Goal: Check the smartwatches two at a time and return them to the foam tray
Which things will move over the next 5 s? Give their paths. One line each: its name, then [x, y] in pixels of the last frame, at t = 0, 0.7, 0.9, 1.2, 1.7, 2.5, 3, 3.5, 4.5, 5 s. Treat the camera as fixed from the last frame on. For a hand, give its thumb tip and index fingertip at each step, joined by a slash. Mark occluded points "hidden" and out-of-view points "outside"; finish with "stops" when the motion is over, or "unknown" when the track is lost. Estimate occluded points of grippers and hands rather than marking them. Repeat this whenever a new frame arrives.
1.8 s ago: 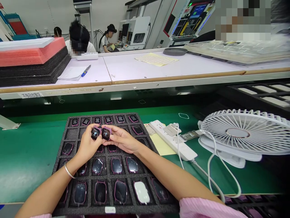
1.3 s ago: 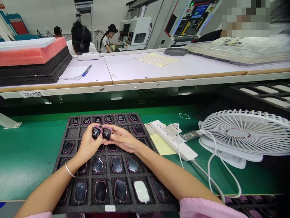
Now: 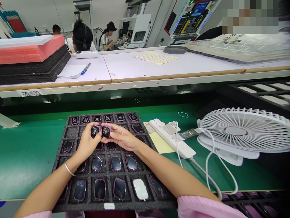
purple smartwatch body: [94, 131] [99, 128] [100, 129] [100, 130] [100, 131] [101, 131] [101, 131] [100, 130] [89, 188] [96, 127]
purple smartwatch body: [106, 131] [110, 127] [111, 128] [111, 129] [110, 129] [112, 130] [112, 130] [110, 129] [132, 187] [111, 122]
left hand: [101, 132]/[98, 124] [101, 129]/[99, 123] [102, 131]/[99, 124] [102, 132]/[99, 125] [103, 131]/[99, 125] [101, 130]/[100, 125] [102, 131]/[100, 126] [103, 130]/[100, 125] outside/[101, 154] [105, 132]/[98, 118]
right hand: [109, 133]/[102, 124] [110, 129]/[108, 121] [109, 131]/[107, 123] [109, 131]/[107, 124] [108, 133]/[106, 124] [109, 131]/[108, 125] [109, 133]/[108, 125] [109, 132]/[106, 124] outside/[120, 197] [112, 126]/[111, 115]

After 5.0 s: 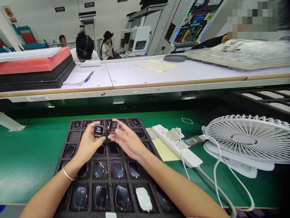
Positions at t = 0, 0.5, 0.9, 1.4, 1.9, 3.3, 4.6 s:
purple smartwatch body: [98, 131] [101, 131] [101, 131] [101, 131] [100, 131] [101, 131] [100, 125]
left hand: [107, 136]/[100, 123] [100, 127]/[100, 123] [101, 126]/[101, 124] [101, 127]/[101, 124] [103, 137]/[100, 124] [105, 136]/[101, 124] [101, 128]/[101, 117]
right hand: [114, 131]/[113, 120] [116, 124]/[112, 124] [116, 123]/[113, 125] [116, 124]/[112, 125] [114, 136]/[111, 124] [112, 136]/[110, 123] [115, 118]/[110, 119]

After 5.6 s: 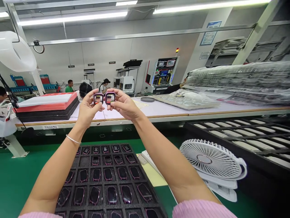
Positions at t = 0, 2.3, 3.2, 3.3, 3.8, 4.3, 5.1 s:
purple smartwatch body: [98, 99] hidden [97, 156] [97, 156] stops
purple smartwatch body: [110, 97] hidden [106, 154] stops
left hand: [103, 105]/[98, 91] [70, 195]/[87, 178] [99, 160]/[97, 149] [99, 160]/[98, 151] [99, 160]/[98, 152] [99, 159]/[98, 154] [100, 163]/[98, 152]

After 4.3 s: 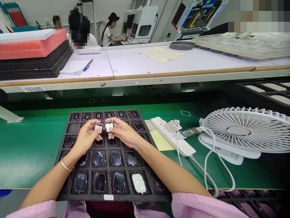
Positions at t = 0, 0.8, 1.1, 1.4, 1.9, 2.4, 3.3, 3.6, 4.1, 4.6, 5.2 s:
right hand: [107, 130]/[106, 122] [109, 133]/[107, 119] [110, 123]/[108, 122] [108, 131]/[107, 120] [110, 134]/[106, 121] [108, 126]/[107, 122] [109, 126]/[107, 120] [108, 132]/[106, 119] [109, 128]/[107, 120] stops

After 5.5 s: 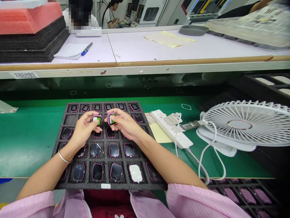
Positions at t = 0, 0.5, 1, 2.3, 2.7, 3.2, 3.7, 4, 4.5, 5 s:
purple smartwatch body: [97, 121] [97, 120] [98, 118] [98, 123] [96, 120] [69, 118] stops
purple smartwatch body: [112, 119] [112, 120] [111, 118] [112, 119] [108, 117] [85, 119] [84, 120] hidden hidden hidden
purple smartwatch body: hidden hidden hidden hidden hidden hidden [96, 120] [96, 120] [97, 113] [92, 114]
purple smartwatch body: hidden hidden hidden hidden hidden [111, 119] [111, 119] [111, 119] [107, 117] [103, 117]
left hand: [100, 120]/[97, 114] [99, 118]/[97, 114] [101, 123]/[98, 111] [100, 119]/[98, 117] [102, 128]/[98, 113] [73, 123]/[71, 112] [72, 125]/[72, 112] [93, 118]/[91, 116] [101, 117]/[99, 112] [97, 117]/[96, 109]
right hand: [108, 116]/[108, 113] [108, 116]/[108, 114] [108, 124]/[107, 112] [110, 115]/[106, 113] [110, 122]/[106, 111] [85, 124]/[84, 115] [98, 119]/[97, 110] [110, 119]/[115, 117] [105, 119]/[107, 117] [105, 115]/[101, 111]

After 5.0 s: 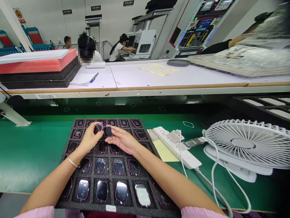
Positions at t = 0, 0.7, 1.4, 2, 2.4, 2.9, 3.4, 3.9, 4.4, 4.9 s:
purple smartwatch body: [98, 128] [98, 134] [98, 134] [98, 134] [98, 134] [98, 134] [98, 135] [98, 134] [99, 131] [101, 133]
right hand: [109, 130]/[106, 126] [111, 136]/[104, 129] [111, 138]/[105, 130] [112, 138]/[105, 130] [113, 138]/[106, 130] [114, 139]/[106, 130] [113, 139]/[106, 131] [113, 139]/[106, 131] [112, 131]/[108, 125] [112, 133]/[110, 124]

